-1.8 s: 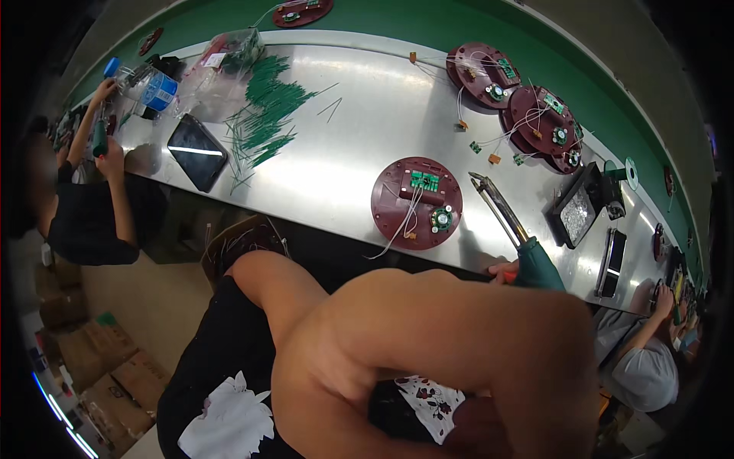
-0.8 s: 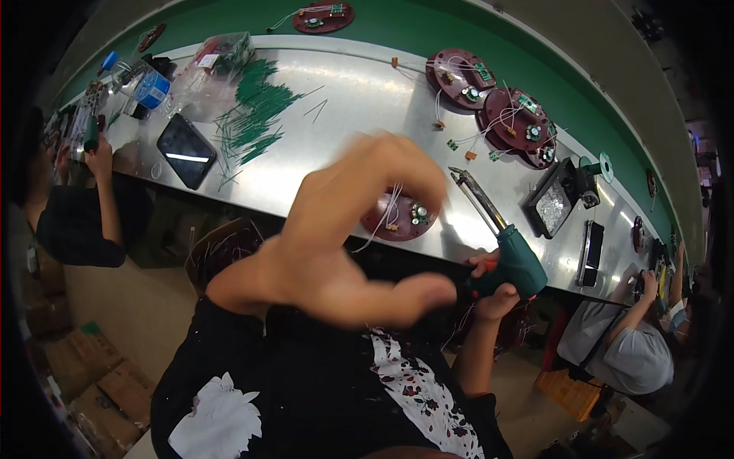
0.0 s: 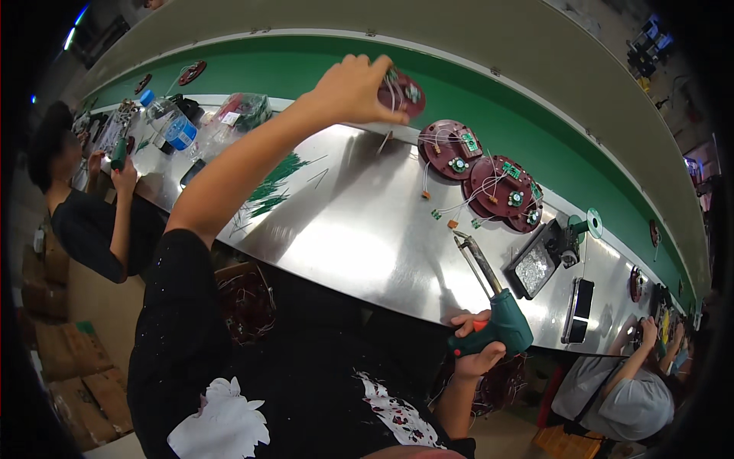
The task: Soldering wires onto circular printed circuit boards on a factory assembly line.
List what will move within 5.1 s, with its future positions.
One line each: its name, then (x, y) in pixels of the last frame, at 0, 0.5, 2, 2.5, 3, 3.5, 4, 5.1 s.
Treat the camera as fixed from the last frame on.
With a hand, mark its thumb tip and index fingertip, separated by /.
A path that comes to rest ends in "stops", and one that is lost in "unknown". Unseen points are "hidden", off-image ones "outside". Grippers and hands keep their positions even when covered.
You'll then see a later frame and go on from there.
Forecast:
green soldering gun: (506, 320) (508, 315) (513, 308) (507, 307) (507, 304) (507, 309) (481, 328) (501, 319)
maroon disc with circuit board: (398, 94) (505, 146) stops
maroon disc with circuit board: (359, 96) (375, 94) (371, 241) (371, 244) (395, 257) (406, 256) stops
short green wire: hidden hidden hidden (373, 221) (390, 238) (398, 243) (406, 248) (414, 247)
left hand: (401, 123)/(388, 66) (383, 113)/(371, 74) (319, 181)/(315, 177) (374, 217)/(377, 210) (396, 238)/(395, 234) (416, 253)/(416, 247) (409, 255)/(406, 249) (407, 254)/(407, 248)
right hand: (502, 353)/(490, 304) (502, 347)/(490, 302) (514, 339)/(495, 302) (503, 335)/(490, 299) (499, 334)/(490, 298) (497, 342)/(489, 302) (467, 358)/(464, 319) (490, 348)/(485, 307)

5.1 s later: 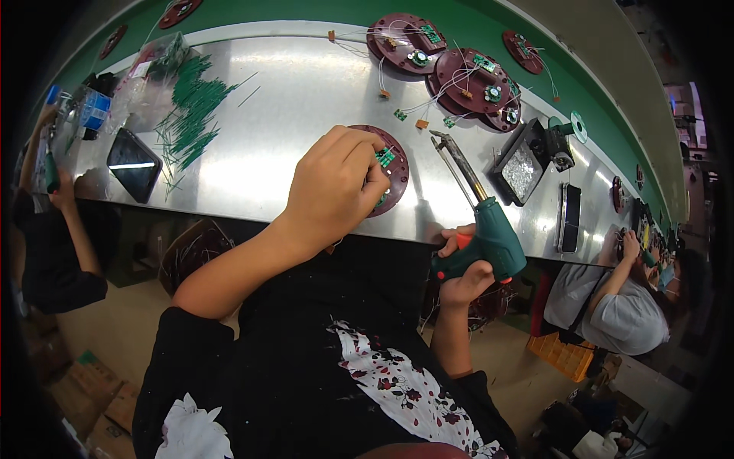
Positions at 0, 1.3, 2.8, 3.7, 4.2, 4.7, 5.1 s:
green soldering gun: (494, 234) (499, 238) (504, 247) (475, 260) (497, 256) (513, 220) (505, 221)
maroon disc with circuit board: (367, 171) (373, 179) (376, 184) (376, 184) (376, 184) (362, 177) (329, 176)
left hand: (373, 169)/(372, 161) (399, 172)/(399, 165) (400, 172)/(396, 167) (392, 167)/(389, 161) (393, 170)/(389, 164) (383, 184)/(384, 160) (342, 221)/(350, 149)
right hand: (489, 270)/(472, 221) (496, 273)/(470, 226) (496, 282)/(476, 230) (465, 289)/(458, 238) (487, 289)/(475, 237) (512, 257)/(485, 208) (502, 257)/(482, 212)

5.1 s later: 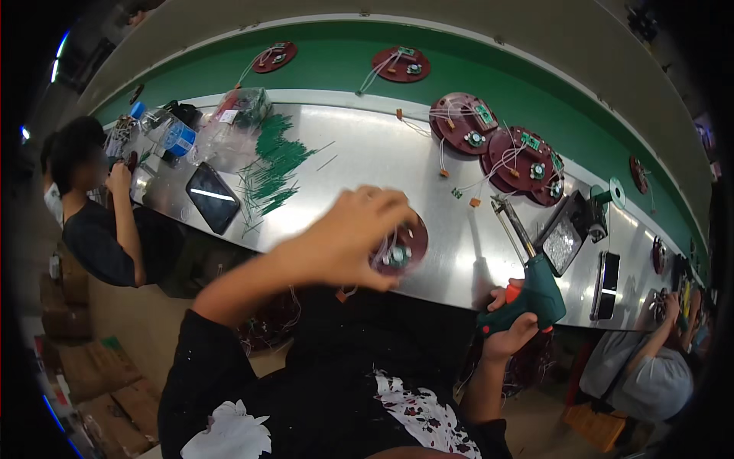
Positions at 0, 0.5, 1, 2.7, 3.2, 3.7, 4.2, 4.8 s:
green soldering gun: (541, 287) (539, 290) (543, 288) (548, 289) (540, 291) (497, 308) (488, 310) (517, 307)
maroon disc with circuit board: (390, 241) (351, 48) stops
short green wire: (326, 163) (326, 163) (326, 163) hidden (411, 220) (421, 229) (420, 232) hidden
left hand: (397, 279)/(409, 218) (426, 72)/(403, 31) (421, 36)/(399, 9) (336, 164)/(329, 162) (406, 226)/(408, 217) (413, 234)/(414, 229) (412, 235)/(412, 230) (418, 234)/(416, 229)
right hand: (535, 320)/(522, 279) (534, 320)/(522, 282) (537, 321)/(520, 282) (543, 322)/(530, 281) (533, 323)/(522, 281) (482, 339)/(485, 292) (473, 338)/(474, 295) (506, 341)/(495, 293)

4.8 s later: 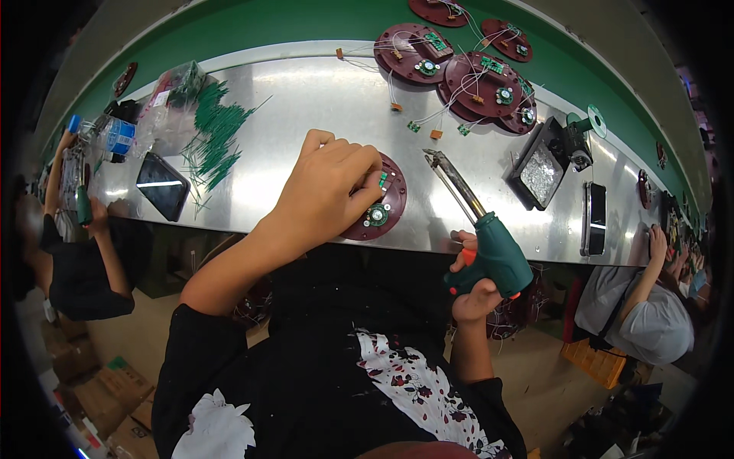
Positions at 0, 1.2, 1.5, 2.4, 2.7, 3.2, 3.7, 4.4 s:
green soldering gun: (500, 249) (508, 253) (500, 257) (476, 262) (469, 264) (496, 255) stops
maroon disc with circuit board: (367, 195) (363, 202) (363, 202) (363, 202) (363, 202) (363, 202) (363, 202) (363, 123)
left hand: (376, 179)/(372, 175) (383, 179)/(378, 174) (381, 181)/(372, 179) (375, 174)/(368, 172) (376, 174)/(369, 172) (375, 175)/(369, 172) (375, 178)/(371, 137) (360, 151)/(370, 83)
right hand: (493, 289)/(474, 235) (504, 293)/(479, 237) (492, 298)/(471, 243) (467, 296)/(452, 251) (453, 295)/(446, 256) (484, 295)/(467, 242) (479, 291)/(471, 241) (492, 294)/(472, 241)

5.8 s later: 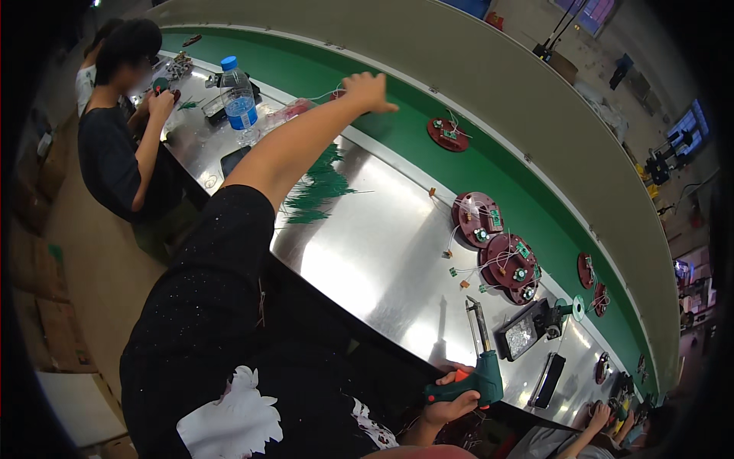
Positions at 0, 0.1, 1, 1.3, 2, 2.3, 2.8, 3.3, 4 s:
green soldering gun: (487, 374) (486, 374) (494, 370) (490, 368) (489, 372) (489, 372) (461, 363) (448, 361) (457, 365)
maroon disc with circuit board: (347, 92) (361, 102) (388, 263) (388, 263) (393, 272) (412, 295) stops
short green wire: hidden hidden hidden hidden (385, 248) (400, 268) (427, 278) stops
left hand: (393, 109)/(377, 78) (376, 112)/(359, 84) (391, 212)/(389, 191) (362, 189)/(360, 182) (376, 251)/(381, 244) (385, 272)/(386, 264) (414, 276)/(417, 269) (418, 278)/(419, 261) (416, 273)/(419, 261)
right hand: (480, 396)/(467, 369) (479, 393)/(465, 368) (489, 390)/(473, 365) (484, 389)/(472, 362) (481, 392)/(471, 363) (480, 394)/(470, 364) (442, 385)/(445, 353) (430, 377)/(435, 355) (433, 379)/(434, 355)

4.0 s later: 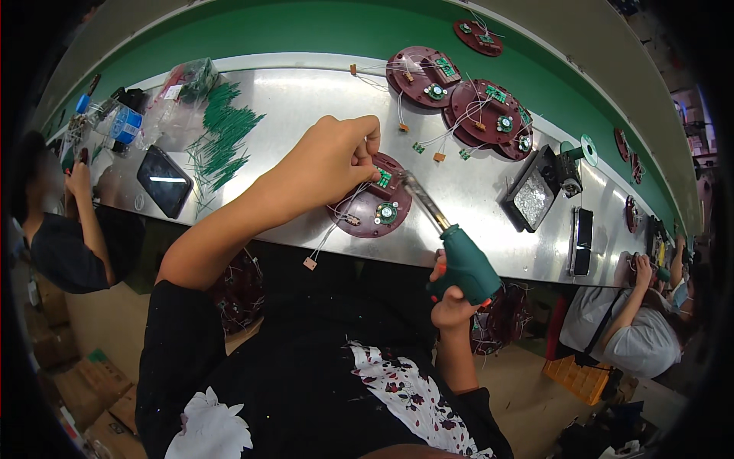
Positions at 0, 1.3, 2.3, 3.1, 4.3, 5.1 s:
green soldering gun: (467, 260) (497, 264) (475, 267) (487, 265) (495, 263) (514, 261)
maroon disc with circuit board: (425, 76) (425, 76) (425, 76) (425, 76) (425, 76) (352, 185)
short green wire: (380, 176) (399, 181) hidden hidden hidden hidden
left hand: (372, 168)/(368, 154) (393, 185)/(387, 182) unknown
right hand: (442, 291)/(439, 254) (490, 299)/(474, 252) (463, 295)/(454, 262) (472, 297)/(466, 253) (483, 293)/(474, 253) (509, 291)/(491, 248)

